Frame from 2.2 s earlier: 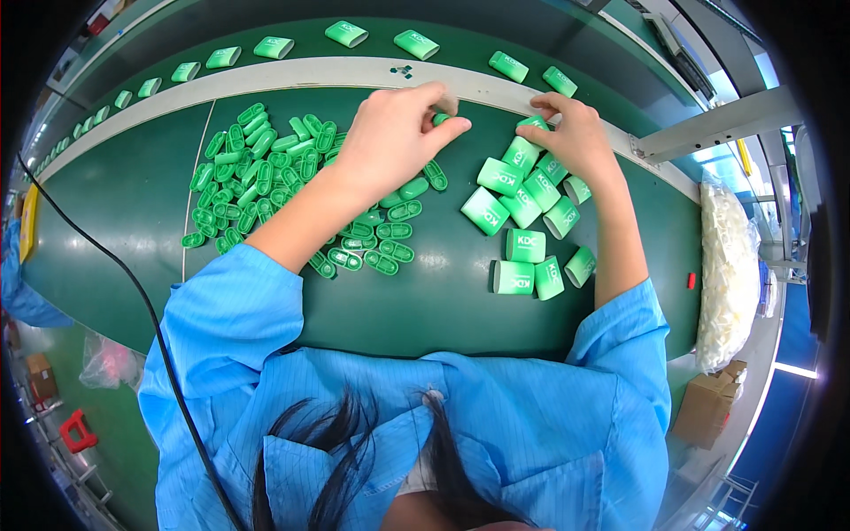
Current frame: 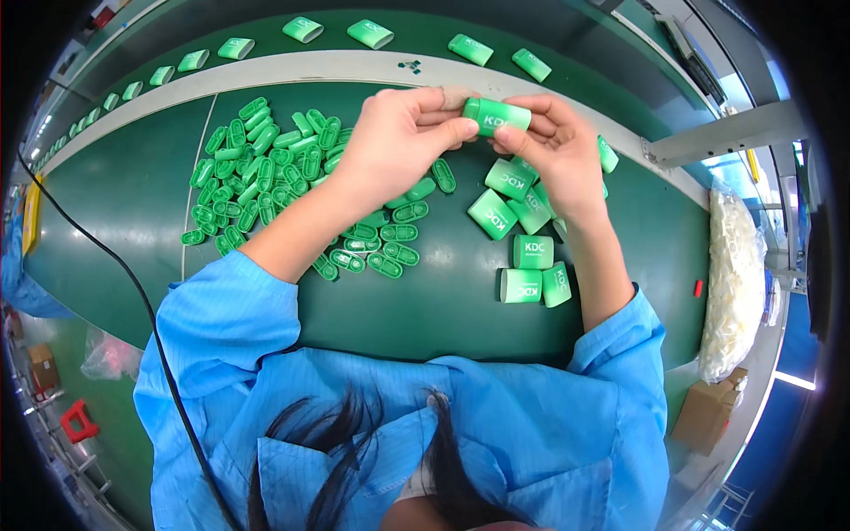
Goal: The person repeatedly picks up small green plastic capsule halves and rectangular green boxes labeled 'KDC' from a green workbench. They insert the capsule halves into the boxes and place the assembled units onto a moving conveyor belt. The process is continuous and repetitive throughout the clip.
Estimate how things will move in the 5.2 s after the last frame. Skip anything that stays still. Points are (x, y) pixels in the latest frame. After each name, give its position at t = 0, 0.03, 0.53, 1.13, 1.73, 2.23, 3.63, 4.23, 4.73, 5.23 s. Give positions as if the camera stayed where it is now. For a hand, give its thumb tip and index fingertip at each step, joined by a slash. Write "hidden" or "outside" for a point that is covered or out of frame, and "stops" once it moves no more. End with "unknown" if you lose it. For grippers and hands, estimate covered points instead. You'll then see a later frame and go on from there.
green KDC box: (503, 118) (503, 120) (494, 119) (563, 77) (523, 61) (456, 42) stops
green KDC box: (509, 179) (509, 179) (509, 179) (509, 179) (521, 110) (499, 130) (504, 109) (526, 65) stops
green KDC box: (528, 165) (528, 165) (528, 165) (528, 165) (528, 165) (528, 165) (528, 165) (528, 165) (493, 144) (504, 145)
green plastic capsule half: hidden hidden hidden (440, 158) (463, 112) (469, 112) hidden hidden hidden hidden
green plastic capsule half: hidden hidden hidden (451, 180) (451, 180) (451, 180) hidden (457, 190) (461, 140) (472, 134)
left hand: (471, 125)/(476, 101) (472, 126)/(476, 100) (471, 146)/(472, 92) (436, 158)/(429, 141) (464, 123)/(471, 105) (470, 124)/(472, 101) (457, 145)/(471, 82) (438, 195)/(455, 173) (465, 156)/(477, 125) (472, 147)/(475, 111)
right hand: (501, 132)/(504, 106) (501, 133)/(505, 107) (495, 133)/(506, 109) (570, 85)/(578, 74) (507, 125)/(514, 88) (499, 137)/(497, 114) (512, 119)/(521, 96) (548, 151)/(560, 132) (493, 155)/(496, 130) (499, 150)/(499, 130)

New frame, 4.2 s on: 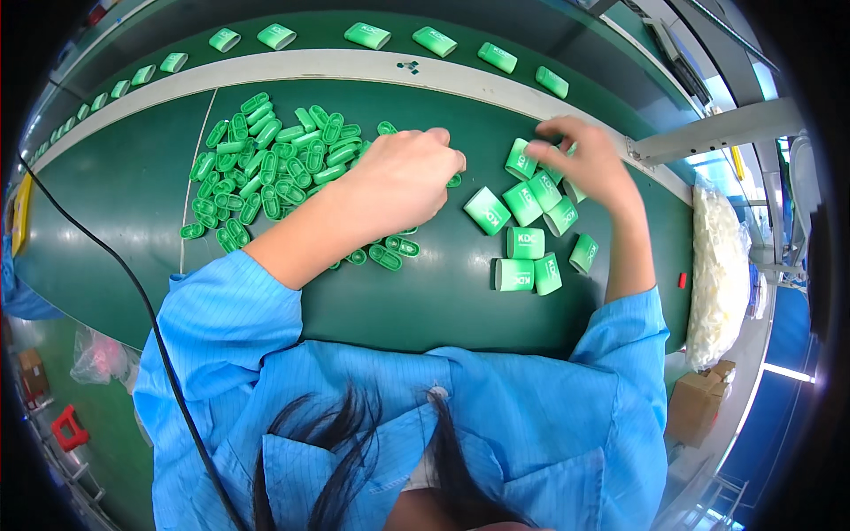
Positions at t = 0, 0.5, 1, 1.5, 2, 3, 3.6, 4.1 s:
green KDC box: (522, 158) (488, 135) (498, 136) (504, 133) (497, 133) (586, 89) stops
green KDC box: (593, 151) (593, 151) (593, 151) (593, 151) (593, 151) (585, 151) (516, 124) (519, 125)
green plastic capsule half: (453, 179) (457, 132) (468, 126) (475, 125) (472, 126) hidden hidden hidden
green plastic capsule half: hidden hidden hidden hidden hidden (382, 118) (476, 105) (486, 114)
left hand: (435, 184)/(451, 164) (461, 147)/(472, 119) (467, 138)/(470, 106) (471, 141)/(471, 110) (473, 142)/(475, 113) (386, 127)/(390, 103) (479, 116)/(483, 100) (483, 128)/(483, 103)
right hand: (538, 144)/(549, 128) (487, 146)/(489, 124) (492, 142)/(492, 124) (495, 150)/(498, 126) (494, 145)/(501, 125) (595, 140)/(602, 134) (511, 131)/(507, 120) (508, 134)/(506, 119)

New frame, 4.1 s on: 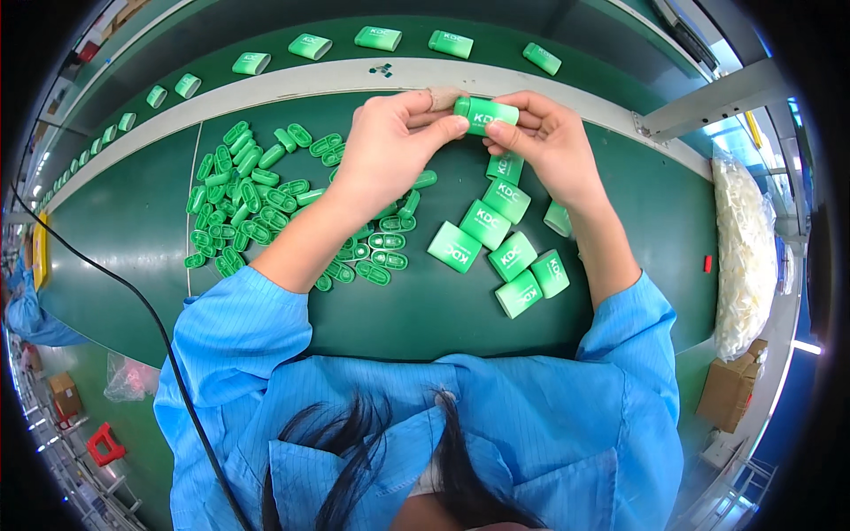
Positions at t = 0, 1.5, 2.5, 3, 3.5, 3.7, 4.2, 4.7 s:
green KDC box: (541, 57) (541, 57) (541, 57) (541, 57) (475, 45) (459, 43) (447, 40) (447, 40)
green KDC box: (493, 117) (499, 54) stops
green KDC box: hidden (516, 129) (478, 114) (460, 124) (424, 39) (404, 46) stops
green KDC box: (505, 166) (505, 166) (505, 166) (505, 166) (505, 166) (505, 166) (486, 106) (467, 112)
green plastic capsule half: hidden (437, 103) (459, 110) hidden hidden hidden hidden hidden
left hand: (459, 125)/(458, 97) (435, 114)/(444, 95) (457, 124)/(455, 99) (463, 148)/(445, 95) (395, 124)/(403, 113) (408, 124)/(398, 113) (445, 119)/(446, 87) (442, 115)/(443, 86)
right hand: (488, 127)/(486, 111) (511, 119)/(531, 115) (484, 130)/(485, 102) (477, 132)/(485, 108) (440, 39)/(453, 29) (475, 58)/(485, 43) (493, 109)/(497, 96) (477, 118)/(473, 102)

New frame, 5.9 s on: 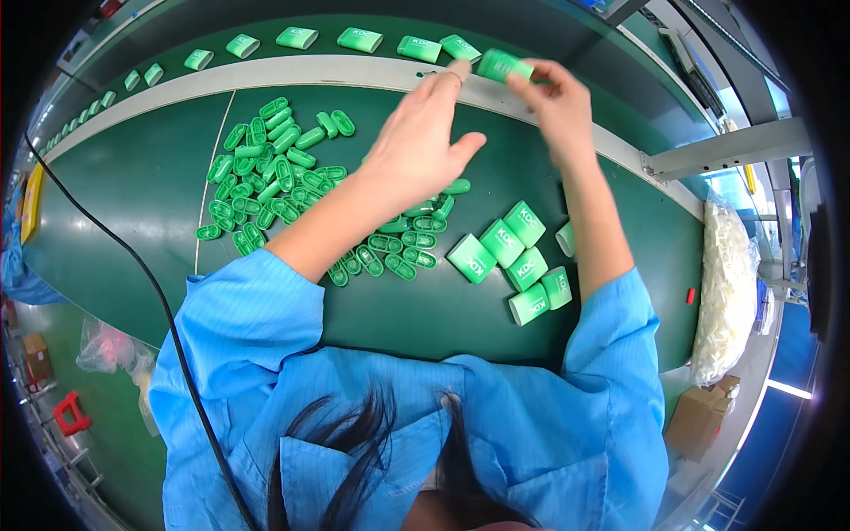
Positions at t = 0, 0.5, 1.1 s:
green KDC box: (506, 68) (530, 64) (530, 64)
green KDC box: (523, 223) (523, 223) (514, 133)
green plastic capsule half: (457, 187) (494, 174) (478, 121)
left hand: (474, 138)/(469, 84) (485, 182)/(485, 162) (482, 133)/(484, 111)
right hand: (513, 78)/(524, 69) (550, 122)/(551, 105) (517, 152)/(516, 135)

